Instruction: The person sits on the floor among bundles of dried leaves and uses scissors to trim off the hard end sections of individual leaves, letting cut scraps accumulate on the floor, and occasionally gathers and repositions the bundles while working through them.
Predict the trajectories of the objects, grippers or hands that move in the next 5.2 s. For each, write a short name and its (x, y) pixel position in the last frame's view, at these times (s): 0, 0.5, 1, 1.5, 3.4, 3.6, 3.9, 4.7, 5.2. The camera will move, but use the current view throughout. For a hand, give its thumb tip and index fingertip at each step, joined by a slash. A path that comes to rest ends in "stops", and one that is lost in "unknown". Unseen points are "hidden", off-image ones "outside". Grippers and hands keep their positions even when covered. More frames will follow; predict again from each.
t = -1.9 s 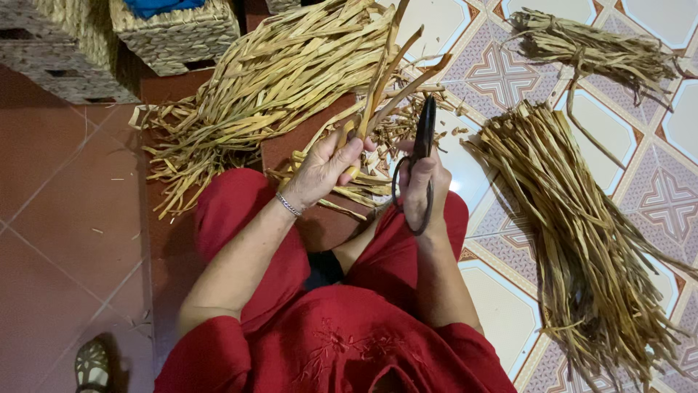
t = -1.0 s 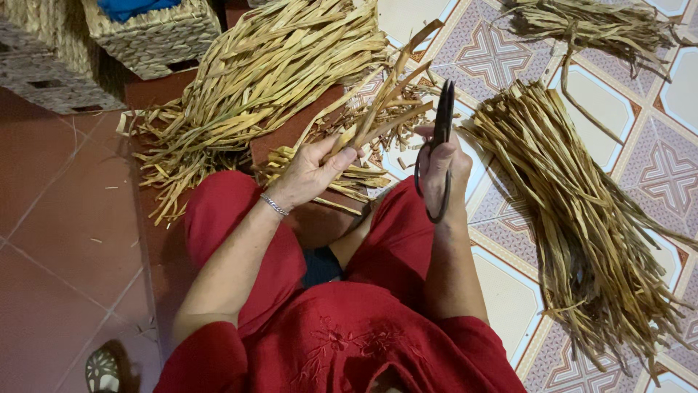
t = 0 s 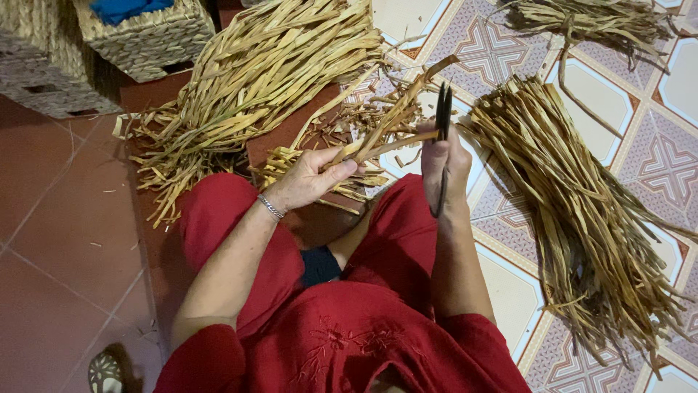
black iron scissors: (442, 140) (448, 130) (476, 134) (407, 158) hidden hidden hidden hidden outside
handful of dried brown leaves: (376, 133) (385, 150) (356, 130) (341, 130) hidden hidden (555, 134) (627, 168) (674, 191)
left hand: (353, 167)/(364, 166) (358, 179)/(369, 170) (333, 158)/(348, 139) (329, 152)/(344, 162) (327, 109)/(324, 92) (341, 117)/(337, 100) (368, 132)/(370, 122) (363, 140)/(366, 132) (369, 143)/(371, 135)
right hand: (442, 143)/(423, 128) (446, 133)/(434, 112) (504, 134)/(452, 137) (417, 155)/(390, 149) unknown

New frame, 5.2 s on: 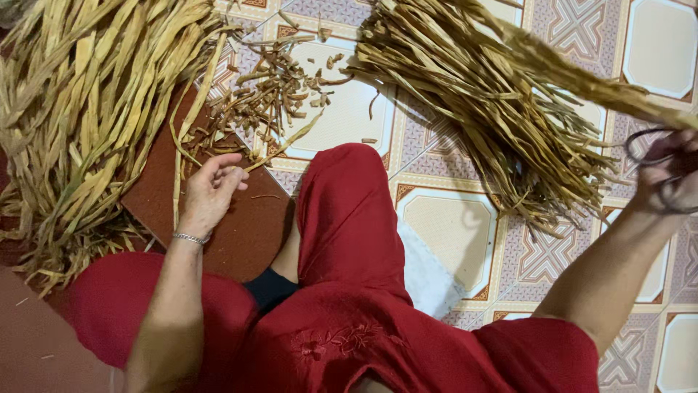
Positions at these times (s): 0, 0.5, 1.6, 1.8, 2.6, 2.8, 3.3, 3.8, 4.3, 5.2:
black iron scissors: (678, 164) (633, 210) (321, 122) (274, 111) (220, 131) (213, 131) (217, 132) (225, 138) (232, 130) (239, 118)
handful of dried brown leaves: (578, 79) (541, 125) hidden hidden hidden hidden hidden hidden hidden hidden
few long pale dried leaves: (203, 93) (203, 93) (258, 187) (256, 185) (192, 127) (193, 127) (190, 127) (183, 132) (184, 135) (193, 128)
left hand: (238, 173)/(238, 158) (252, 161)/(247, 152) (222, 199)/(222, 201) (220, 200)/(220, 202) (141, 131)/(137, 127) (146, 137)/(138, 130) (146, 134)/(146, 139) (149, 158)/(148, 165) (157, 169)/(155, 174) (157, 153)/(154, 144)
right hand: outside (660, 182)/(639, 175) (309, 112)/(303, 112) (263, 99)/(257, 103) (195, 122)/(208, 136) (192, 116)/(202, 133) (203, 113)/(206, 134) (219, 120)/(212, 136) (228, 111)/(221, 135) (231, 91)/(226, 118)

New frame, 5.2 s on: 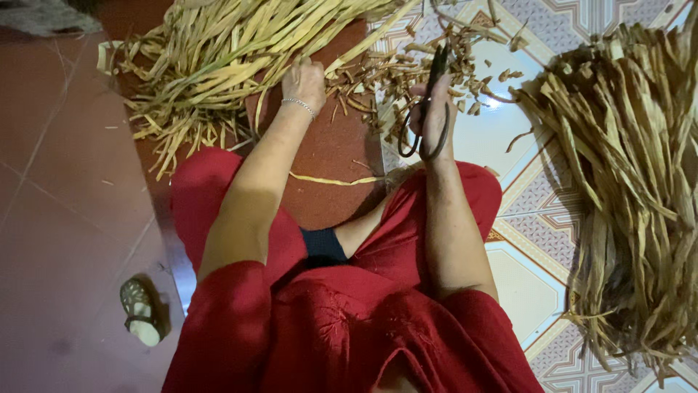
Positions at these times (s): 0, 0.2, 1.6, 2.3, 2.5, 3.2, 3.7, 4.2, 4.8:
black iron scissors: (430, 98) (437, 91) (379, 117) (386, 120) (385, 120) (477, 108) (484, 113) (421, 113) (471, 122)
few long pale dried leaves: (338, 66) (350, 65) (339, 127) (341, 140) (338, 143) (374, 121) (391, 152) (394, 114) (366, 116)
left hand: (317, 81)/(318, 71) (327, 85)/(326, 81) (360, 76)/(357, 76) (370, 87)/(370, 92) (367, 84)/(370, 93) (389, 125)/(384, 117) (393, 159)/(390, 156) (387, 123)/(394, 94) (391, 160)/(388, 137)
right hand: (449, 71)/(411, 89) (435, 62)/(415, 77) (372, 117)/(369, 102) (383, 117)/(378, 109) (382, 116)/(377, 120) (511, 89)/(468, 93) (524, 85)/(484, 92) (405, 104)/(406, 112) (475, 97)/(463, 96)

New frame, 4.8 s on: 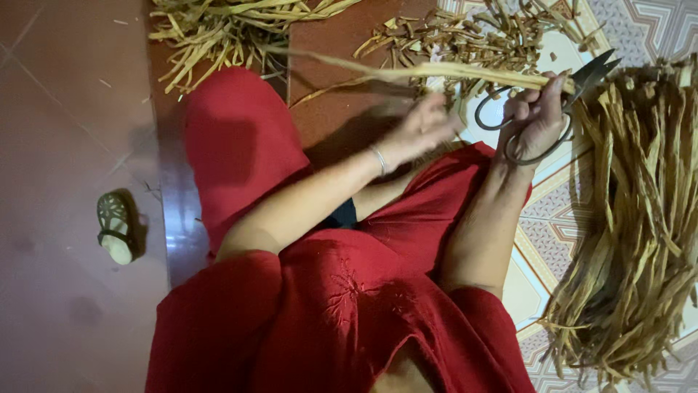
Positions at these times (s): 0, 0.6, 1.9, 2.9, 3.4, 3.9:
black iron scissors: (551, 104) (556, 119) (437, 71) (413, 96) (472, 108) outside
few long pale dried leaves: (436, 71) (402, 26) outside outside outside hidden
left hand: (454, 124)/(451, 101) outside (401, 8)/(401, 7) outside (475, 93)/outside (448, 54)/(459, 12)
right hand: (566, 77)/(552, 73) (570, 86)/(557, 87) (439, 75)/(427, 44) (380, 99)/(393, 72) (446, 98)/(443, 84) outside

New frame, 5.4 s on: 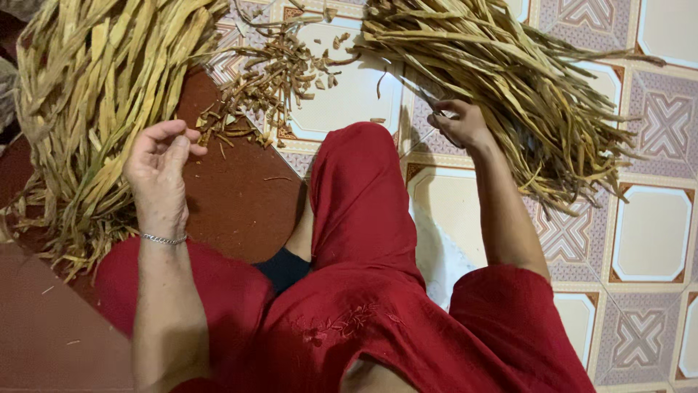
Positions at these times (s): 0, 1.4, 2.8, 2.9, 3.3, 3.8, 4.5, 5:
black iron scissors: (434, 106) (315, 44) (258, 78) (259, 79) (256, 74) (248, 81) (236, 131) (251, 105)
few broad yellow dried leaves: hidden hidden (158, 96) (184, 133) (178, 119) (169, 93) (164, 109) (212, 131)
left hand: (184, 137)/(180, 125) (70, 111)/(62, 106) (145, 158)/(139, 138) (176, 191)/(171, 171) (169, 124)/(167, 129) (160, 86)/(162, 81) (193, 111)/(194, 104) (224, 117)/(224, 114)
right hand: (428, 119)/(433, 105) (319, 22)/(307, 38) (244, 62)/(255, 85) (247, 65)/(252, 83) (248, 53)/(242, 70) (245, 57)/(236, 79) (234, 127)/(223, 121) (230, 117)/(237, 95)

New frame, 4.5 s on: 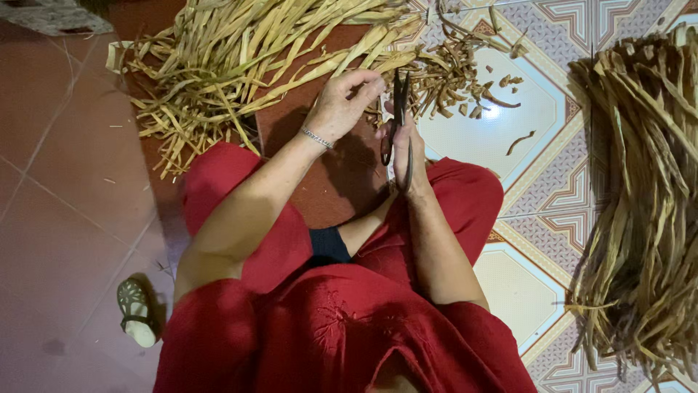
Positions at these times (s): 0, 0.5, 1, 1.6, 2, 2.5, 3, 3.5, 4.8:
black iron scissors: (399, 126) (428, 110) (436, 107) (395, 118) (394, 120) (394, 120) (398, 120) (427, 111) (406, 105)
few broad yellow dried leaves: (354, 68) (374, 109) (388, 113) (368, 84) (371, 87) (370, 88) (372, 91) (358, 81) (367, 69)
left hand: (378, 86)/(380, 79) (394, 104)/(394, 101) (397, 102)/(399, 104) (379, 81)/(378, 83) (384, 86)/(382, 85) (382, 82)/(382, 88) (385, 90)/(386, 95) (383, 90)/(383, 92) (395, 57)/(385, 58)
right hand: (407, 126)/(389, 106) (403, 109)/(420, 92) (411, 109)/(424, 91) (393, 115)/(382, 106) (388, 117)/(389, 103) (390, 117)/(387, 113) (396, 116)/(384, 108) (449, 99)/(410, 104) (406, 97)/(394, 90)

